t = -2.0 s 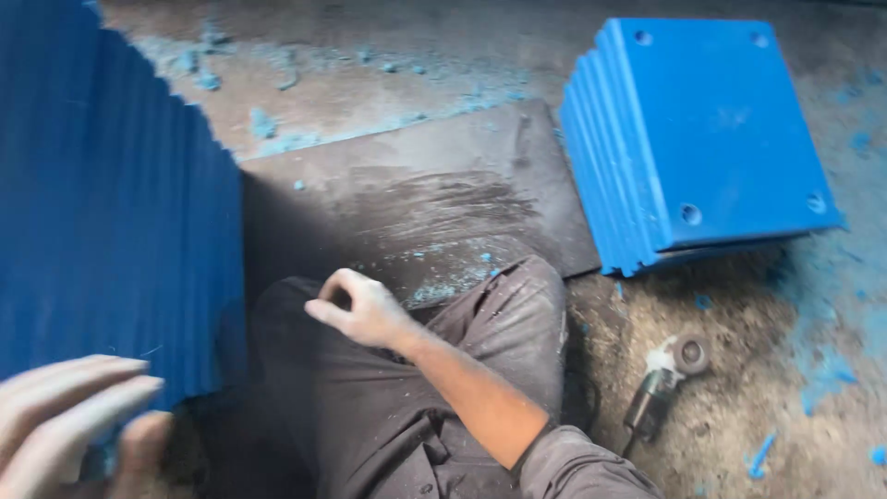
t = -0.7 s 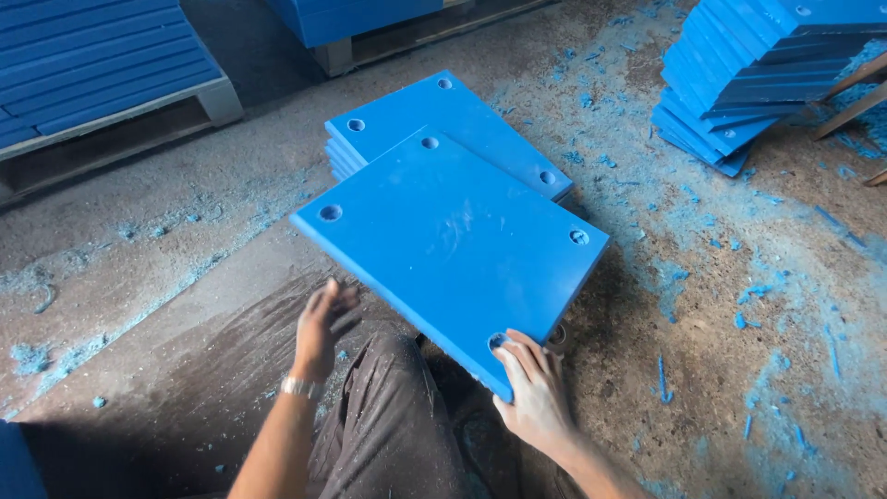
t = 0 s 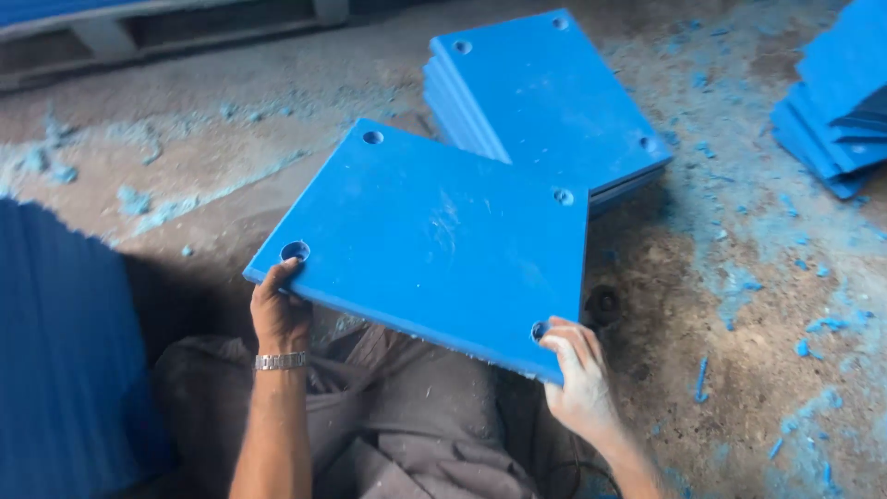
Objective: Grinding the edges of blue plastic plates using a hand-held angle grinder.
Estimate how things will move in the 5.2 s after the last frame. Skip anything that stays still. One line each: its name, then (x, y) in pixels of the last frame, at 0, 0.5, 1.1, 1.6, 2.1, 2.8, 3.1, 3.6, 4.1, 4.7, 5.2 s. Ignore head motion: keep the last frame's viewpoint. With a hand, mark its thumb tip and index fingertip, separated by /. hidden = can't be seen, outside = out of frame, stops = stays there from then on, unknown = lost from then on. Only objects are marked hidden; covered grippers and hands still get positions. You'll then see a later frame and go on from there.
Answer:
blue plastic plate with four corner holes: (432, 243) (281, 292) (304, 255) (304, 242) (332, 238) (312, 248) (299, 252) (284, 236) (259, 250) (280, 225) (288, 245)
grey corded angle grinder: (599, 316) (599, 316) (599, 316) (599, 316) (597, 340) (584, 343) (565, 312) (519, 273) (525, 273) (525, 274) (518, 259)
left hand: (292, 265)/(284, 260) (218, 347)/(216, 349) (253, 330)/(238, 315) (330, 257)/(299, 246) (329, 253)/(293, 252) (328, 277)/(300, 266) (322, 273)/(293, 260) (316, 254)/(292, 234) (305, 257)/(277, 231) (183, 268)/(132, 259) (191, 293)/(139, 284)
right hand: (551, 373)/(542, 347) (466, 299)/(443, 284) (462, 202)/(442, 191) (471, 260)/(496, 231) (572, 363)/(613, 371) (568, 356)/(577, 353) (558, 353)/(541, 324) (522, 321)/(503, 282) (507, 308)/(506, 281) (502, 300)/(512, 274) (495, 283)/(509, 253)

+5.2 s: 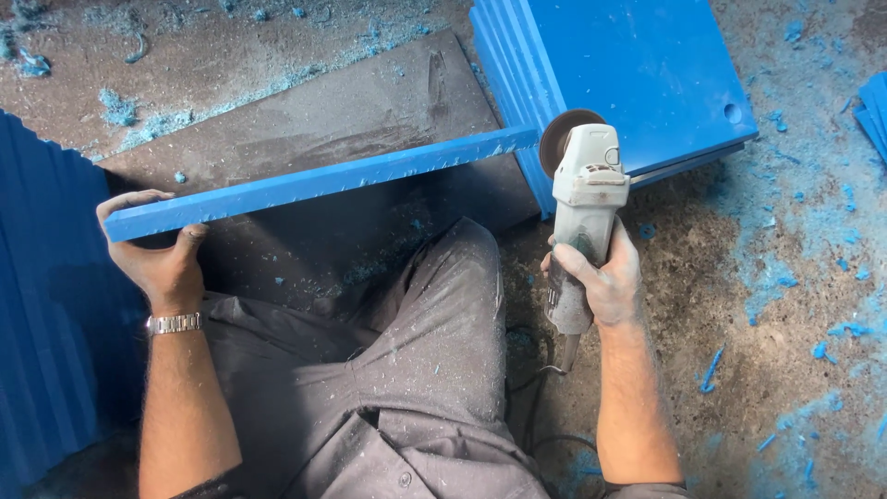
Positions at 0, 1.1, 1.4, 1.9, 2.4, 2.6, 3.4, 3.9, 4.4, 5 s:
grey corded angle grinder: (583, 222) (565, 215) (507, 215) (562, 213) (484, 232) (586, 222) (549, 237) (575, 232) (406, 257) (436, 236)
left hand: (212, 223)/(152, 207) (213, 231)/(152, 211) (216, 236)/(154, 213) (220, 236)/(154, 216) (224, 237)/(158, 218) (226, 242)/(160, 217) (225, 243)/(160, 221) (222, 245)/(158, 222) (221, 229)/(163, 219) (242, 234)/(166, 227)
right hand: (560, 246)/(575, 214) (539, 240)/(555, 209) (489, 254)/(511, 210) (538, 234)/(553, 207) (475, 263)/(488, 224) (572, 239)/(575, 216) (546, 250)/(540, 228) (567, 258)/(566, 225) (410, 298)/(429, 238) (444, 267)/(455, 229)

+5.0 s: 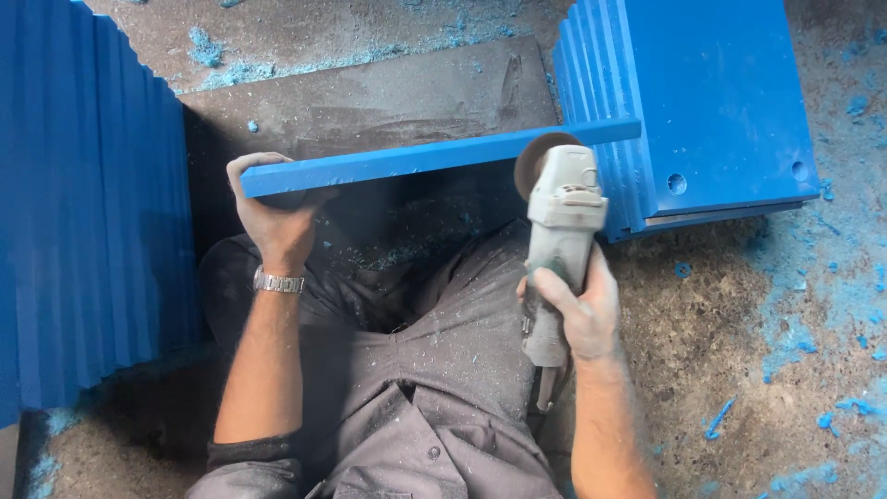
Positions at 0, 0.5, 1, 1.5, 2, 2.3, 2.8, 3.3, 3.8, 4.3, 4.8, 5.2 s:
blue plastic plate with four corner holes: (441, 155) (437, 170) (441, 169) (445, 176) (434, 175) (440, 177) (438, 179) (434, 174) (439, 177) (446, 182) (461, 181) (447, 184)
grey corded angle grinder: (560, 243) (598, 238) (477, 252) (407, 265) (470, 253) (326, 282) (372, 281) (440, 290) (356, 316) (626, 255) (438, 287) (604, 256)
left hand: (338, 192)/(275, 166) (344, 201)/(282, 176) (341, 200)/(280, 178) (336, 207)/(290, 185) (335, 210)/(287, 184) (321, 204)/(286, 184) (333, 209)/(289, 187) (337, 216)/(290, 192) (335, 218)/(298, 197) (339, 212)/(300, 196) (334, 207)/(302, 194) (346, 212)/(303, 194)
right hand: (544, 274)/(554, 240) (571, 263)/(582, 235) (460, 290)/(475, 239) (401, 305)/(420, 252) (446, 290)/(462, 252) (323, 331)/(346, 258) (362, 321)/(380, 268) (419, 329)/(433, 281) (349, 363)/(361, 292) (619, 278)/(615, 244) (433, 333)/(453, 267) (584, 288)/(587, 251)

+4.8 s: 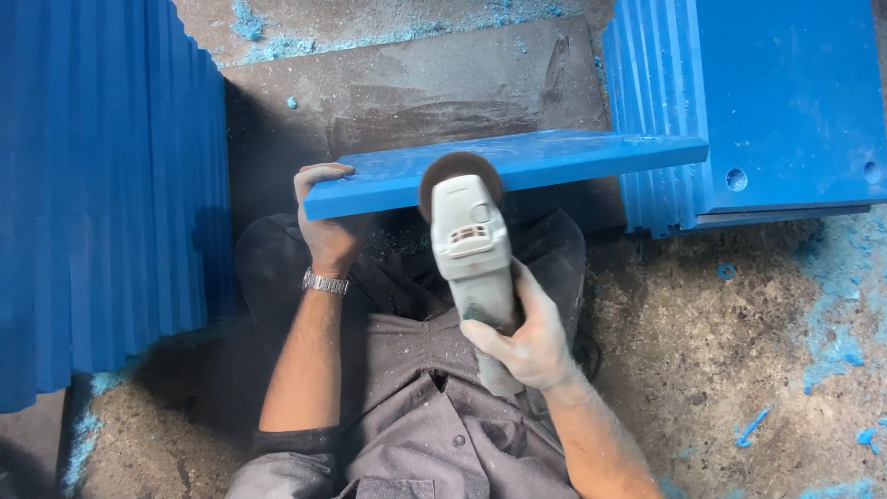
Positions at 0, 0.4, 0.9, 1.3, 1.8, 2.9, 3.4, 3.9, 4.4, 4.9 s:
blue plastic plate with four corner holes: (506, 166) (491, 168) (484, 179) (489, 181) (520, 63) (553, 129) (521, 146) stops
grey corded angle grinder: (480, 274) (657, 252) (556, 286) (771, 282) (730, 300) (765, 265) (765, 237) (735, 233) (706, 239) (588, 242)
left hand: (374, 187)/(343, 173) (386, 192)/(345, 172) (367, 199)/(336, 187) (369, 199)/(341, 191) (445, 31)/outside (472, 139)/(402, 99) (446, 168)/(359, 146) (441, 167)/(373, 152) (452, 171)/(378, 154) (440, 163)/(371, 149)
right hand: (473, 322)/(495, 255) (633, 285)/(638, 246) (554, 332)/(560, 269) (771, 295)/(757, 272) (735, 317)/(712, 295) (745, 288)/(746, 251) (743, 259)/(751, 219) (710, 255)/(721, 221) (676, 262)/(691, 224) (569, 282)/(604, 221)

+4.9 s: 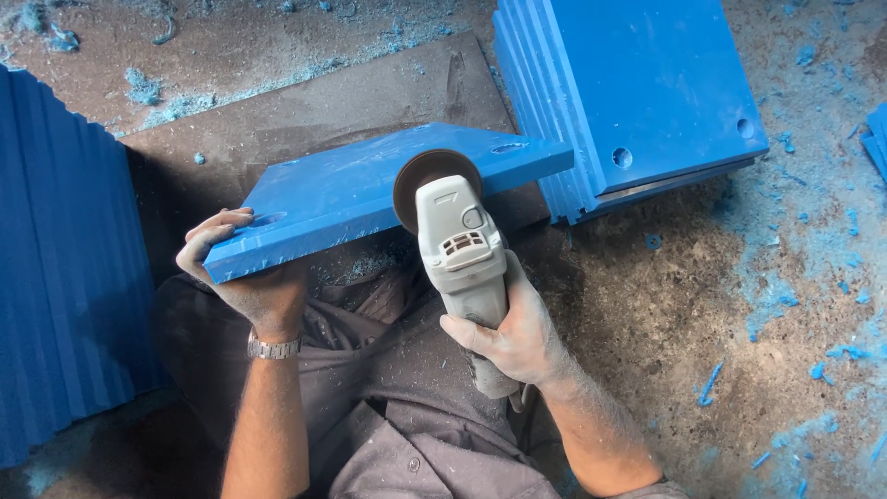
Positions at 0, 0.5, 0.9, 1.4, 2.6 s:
blue plastic plate with four corner holes: (385, 191) (384, 188) (371, 193) (379, 193) (369, 199)
grey corded angle grinder: (468, 274) (496, 273) (552, 262) (406, 309) (326, 337)
left hand: (310, 225)/(222, 230) (319, 232)/(238, 224) (301, 229)/(236, 221) (295, 235)/(242, 221) (304, 239)/(242, 226)
right hand: (456, 319)/(482, 250) (473, 309)/(496, 256) (524, 290)/(537, 253) (389, 353)/(410, 288) (321, 394)/(338, 320)

